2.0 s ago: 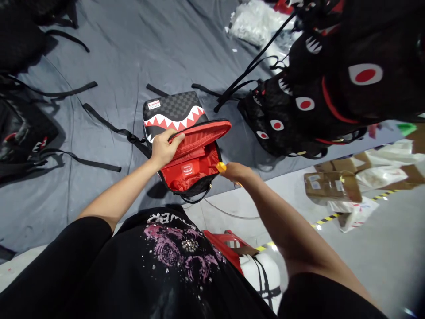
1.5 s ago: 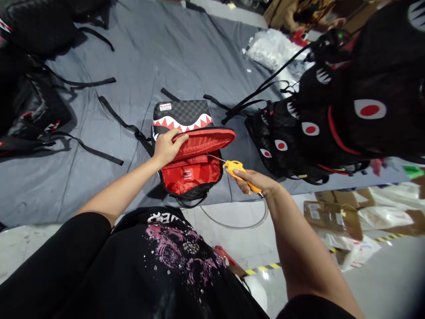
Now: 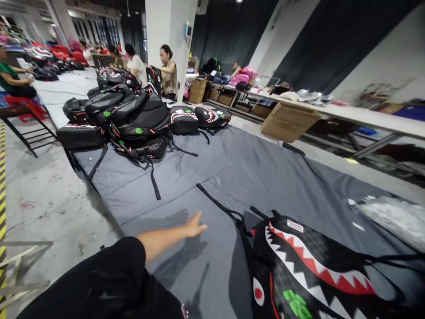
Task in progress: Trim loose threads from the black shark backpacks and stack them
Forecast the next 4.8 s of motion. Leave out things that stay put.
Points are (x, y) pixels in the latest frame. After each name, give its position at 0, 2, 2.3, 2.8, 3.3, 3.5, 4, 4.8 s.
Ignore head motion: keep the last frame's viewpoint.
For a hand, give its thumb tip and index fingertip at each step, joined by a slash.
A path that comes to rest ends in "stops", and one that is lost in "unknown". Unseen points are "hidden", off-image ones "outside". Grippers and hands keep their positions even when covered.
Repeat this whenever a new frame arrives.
yellow air blow gun: hidden hidden (203, 233) (211, 217) (195, 204) (198, 201) (223, 235) (235, 259)
black shark backpack: (141, 115) (157, 188) (169, 200) (172, 207) (174, 207) (175, 207) (175, 205) (184, 212)
left hand: (198, 216)/(195, 208) (159, 217)/(152, 229) (165, 207)/(167, 188) (160, 195)/(165, 207) unknown

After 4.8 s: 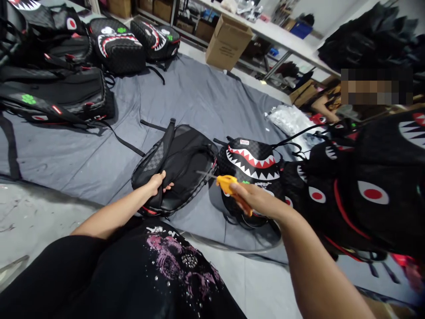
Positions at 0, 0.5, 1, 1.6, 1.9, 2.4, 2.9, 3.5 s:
yellow air blow gun: (228, 185) (225, 193) (185, 229) (179, 215) (179, 208) (179, 211) (174, 239) (159, 228)
black shark backpack: (176, 170) (175, 165) (177, 164) (177, 163) (177, 160) stops
left hand: (168, 172)/(172, 179) (187, 191)/(186, 177) (145, 162)/(147, 166) (151, 162)/(160, 172) (151, 162)/(160, 174) (148, 158)/(152, 172) (152, 158)/(161, 171) (155, 158)/(160, 171)
right hand: (231, 183)/(233, 197) (228, 192)/(228, 204) (185, 235)/(182, 242) (174, 217)/(177, 221) (175, 212)/(177, 216) (177, 214)/(170, 220) (171, 236)/(166, 239) (157, 230)/(156, 234)

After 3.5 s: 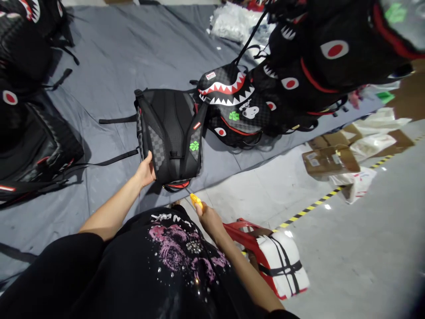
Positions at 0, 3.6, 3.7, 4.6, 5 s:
yellow air blow gun: (197, 202) hidden (216, 175) (189, 163) (180, 170)
black shark backpack: (171, 137) (157, 155) (156, 152) (167, 148) (165, 147)
left hand: (149, 153)/(162, 160) (153, 127)/(154, 141) (154, 127)/(155, 140) (163, 130)/(164, 139) (180, 139)/(172, 146)

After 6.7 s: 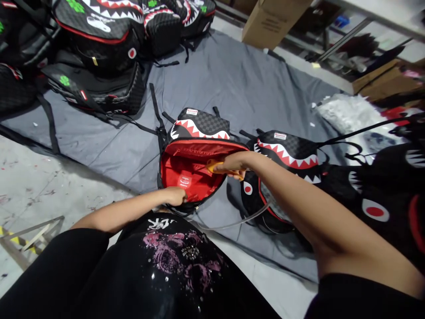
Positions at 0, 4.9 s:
yellow air blow gun: (218, 167) (191, 189)
black shark backpack: (196, 159) (379, 205)
black shark backpack: (96, 89) (150, 124)
left hand: (186, 202)/(183, 202) (166, 165)/(174, 152)
right hand: (209, 173)/(221, 177) (186, 191)/(183, 187)

